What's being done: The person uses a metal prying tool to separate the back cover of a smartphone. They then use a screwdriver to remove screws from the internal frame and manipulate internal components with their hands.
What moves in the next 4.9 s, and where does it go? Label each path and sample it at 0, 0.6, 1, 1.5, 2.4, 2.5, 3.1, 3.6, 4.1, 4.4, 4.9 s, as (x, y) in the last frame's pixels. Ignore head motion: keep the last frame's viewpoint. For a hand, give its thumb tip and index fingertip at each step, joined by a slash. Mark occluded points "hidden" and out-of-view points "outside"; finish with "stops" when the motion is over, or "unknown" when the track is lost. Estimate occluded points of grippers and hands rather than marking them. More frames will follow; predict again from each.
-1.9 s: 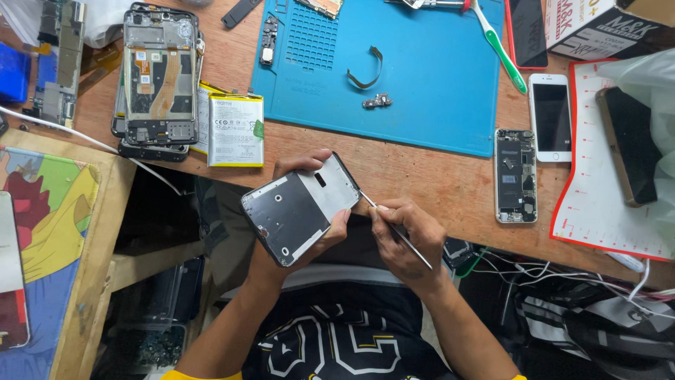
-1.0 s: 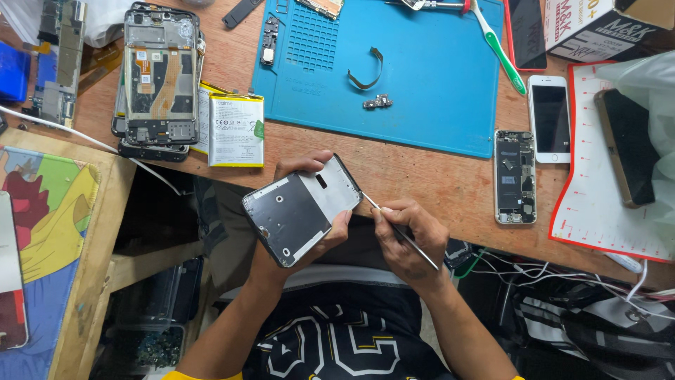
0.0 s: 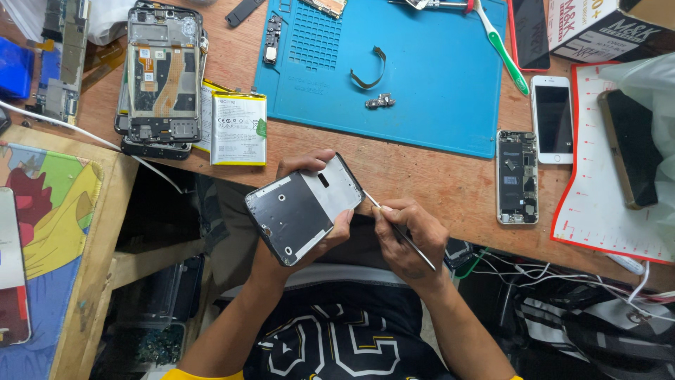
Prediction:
black and silver phone frame: (305, 208) (304, 208) (305, 208) (322, 246) (299, 231) (293, 224) (300, 189) (306, 166) (314, 155) stops
metal tweezers: (400, 230) (398, 230) (398, 229) (402, 212) (434, 214) (433, 214) (415, 205) (415, 221) (394, 244) stops
left hand: (348, 215)/(322, 168) (348, 216)/(325, 167) (346, 215)/(322, 168) (361, 247)/(339, 193) (358, 238)/(323, 175) (340, 232)/(315, 168) (319, 210)/(321, 195) (314, 173)/(320, 168) (313, 158)/(303, 122) (313, 159)/(295, 121) (317, 161)/(302, 122)
right hand: (374, 210)/(386, 216) (374, 210)/(387, 216) (375, 209)/(387, 216) (371, 207)/(379, 200) (411, 206)/(412, 204) (410, 209)/(412, 203) (379, 208)/(390, 195) (409, 210)/(386, 191) (373, 230)/(382, 226) stops

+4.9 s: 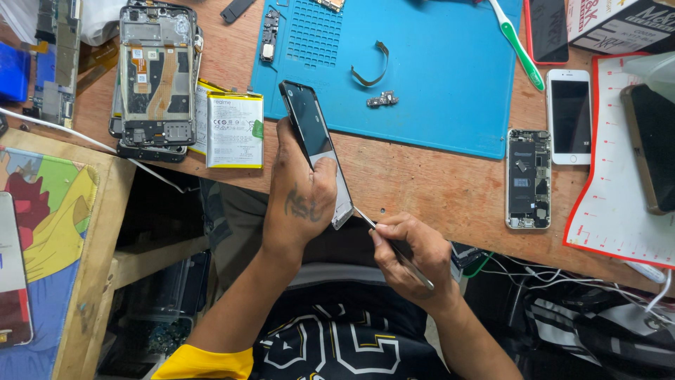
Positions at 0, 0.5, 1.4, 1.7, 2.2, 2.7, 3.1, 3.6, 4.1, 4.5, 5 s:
black and silver phone frame: (319, 154) (323, 145) (322, 139) (325, 147) (325, 153) (330, 174) (330, 176) (340, 214) (343, 225) (348, 225) (348, 224)
metal tweezers: (394, 248) (386, 245) (380, 244) (367, 202) (375, 215) (369, 215) (373, 220) (373, 202) (386, 207) (381, 215) (387, 213)
left hand: (317, 161)/(303, 121) (322, 147)/(306, 118) (322, 142)/(307, 113) (327, 145)/(314, 119) (320, 153)/(312, 123) (328, 174)/(320, 148) (328, 176)/(325, 149) (340, 219)/(336, 181) (341, 228)/(322, 168) (346, 228)/(334, 166) (347, 229)/(331, 168)
right hand: (374, 231)/(383, 232) (367, 227)/(375, 228) (367, 236)/(369, 232) (357, 191)/(357, 185) (361, 205)/(361, 200) (357, 205)/(360, 200) (361, 209)/(363, 205) (358, 190)/(363, 184) (367, 194)/(377, 190) (361, 201)/(373, 199) (369, 196)/(379, 199)

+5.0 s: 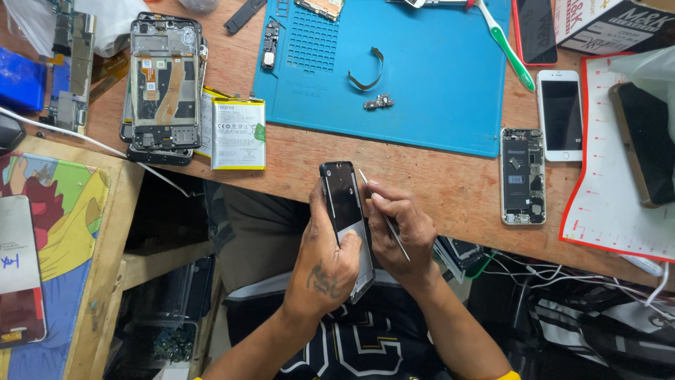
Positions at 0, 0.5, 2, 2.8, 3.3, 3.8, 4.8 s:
black and silver phone frame: (347, 227) (349, 228) (341, 251) (351, 255) (349, 257) (348, 256) (372, 224)
metal tweezers: (385, 215) (379, 217) (408, 202) (409, 209) (407, 216) (404, 216) (443, 234)
left hand: (346, 232)/(329, 172) (346, 232)/(330, 173) (332, 253)/(346, 204) (342, 259)/(357, 213) (341, 259)/(356, 211) (342, 259)/(353, 209) (290, 137)/(284, 128)
right hand: (367, 200)/(377, 202) (364, 200)/(373, 201) (392, 199)/(390, 194) (393, 205)/(390, 199) (390, 210)/(386, 205) (387, 209)/(384, 201) (413, 253)/(423, 237)

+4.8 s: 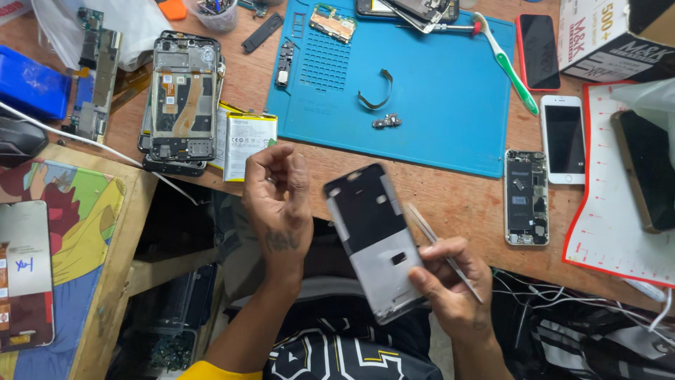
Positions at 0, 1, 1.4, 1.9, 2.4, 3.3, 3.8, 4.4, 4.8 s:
black and silver phone frame: (376, 243) (383, 205) (393, 197) (374, 204) (383, 192) (458, 103) (451, 94) stops
metal tweezers: (445, 253) (442, 227) (445, 233) (418, 264) (437, 234) (507, 124) (512, 127) (511, 122) (512, 129)
curved flex cable: (380, 97) (380, 97) (380, 97) (380, 97) (380, 97) (380, 97) (380, 97) (393, 66) (377, 90)
small circuit board: (387, 121) (387, 121) (387, 121) (387, 121) (387, 121) (387, 121) (388, 116) (385, 75) (382, 88)
left hand: (299, 159)/(293, 150) (351, 164)/(350, 179) (365, 198)/(361, 195) (360, 195)/(360, 201) (339, 200)/(335, 210) (376, 190)/(365, 194) (381, 121)/(375, 115) (382, 86)/(376, 81) (372, 95)/(362, 92)
right hand: (416, 272)/(426, 256) (414, 232)/(424, 227) (411, 229)/(426, 227) (377, 260)/(401, 261) (402, 233)/(415, 232) (469, 128)/(491, 121) (471, 132)/(490, 119) (468, 133)/(485, 119) (472, 135)/(488, 129)

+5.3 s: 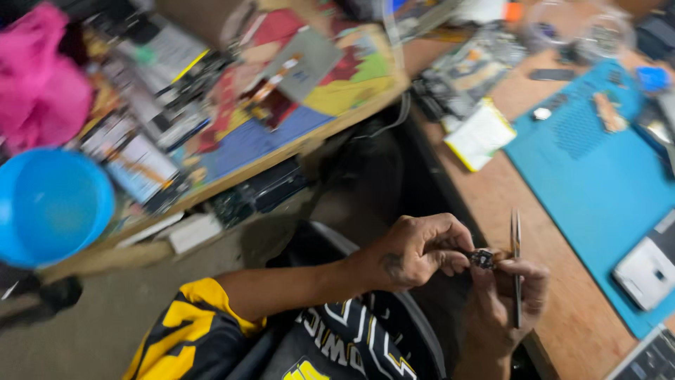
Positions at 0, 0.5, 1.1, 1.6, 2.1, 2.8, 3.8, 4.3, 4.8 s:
metal tweezers: (517, 269) (397, 243) (380, 241) (343, 244) (368, 239) (463, 274) outside outside (666, 244)
curved flex cable: (501, 256) (372, 233) (356, 231) (324, 228) hidden hidden hidden hidden hidden
open phone chassis with orange ribbon cables: (472, 74) (472, 74) (472, 74) (472, 74) (472, 74) (472, 74) (530, 73) (593, 129) (605, 222)
left hand: (462, 256)/(467, 248) (230, 216)/(228, 212) (212, 204)/(214, 198) (314, 246)/(317, 244) (163, 210)/(161, 208) (210, 206)/(196, 207) (528, 109)/(539, 38) (578, 162)/(596, 101) (597, 245)/(620, 192)
right hand: (481, 267)/(504, 268) (373, 248)/(380, 239) (358, 245)/(364, 236) (315, 240)/(321, 233) (347, 239)/(352, 232) (432, 276)/(443, 260) (673, 322)/outside (671, 284)/(672, 253) (669, 275)/(662, 230)

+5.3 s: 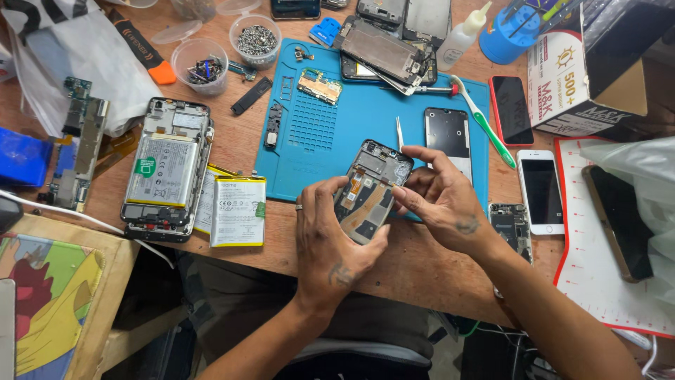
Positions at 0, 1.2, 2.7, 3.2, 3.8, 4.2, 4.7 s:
open phone chassis with orange ribbon cables: (369, 193) (376, 225) (372, 224) (372, 223) (367, 237) stops
left hand: (385, 229)/(343, 180) (356, 214)/(345, 180) (353, 218)/(341, 181) (354, 217)/(345, 185) (340, 200)/(360, 170) (328, 186)/(372, 163) (318, 186)/(364, 164)
right hand: (397, 193)/(403, 155) (402, 197)/(396, 163) (398, 199)/(392, 179) (395, 204)/(394, 189) (391, 231)/(385, 204) (384, 214)/(385, 207) (380, 217)/(384, 213)

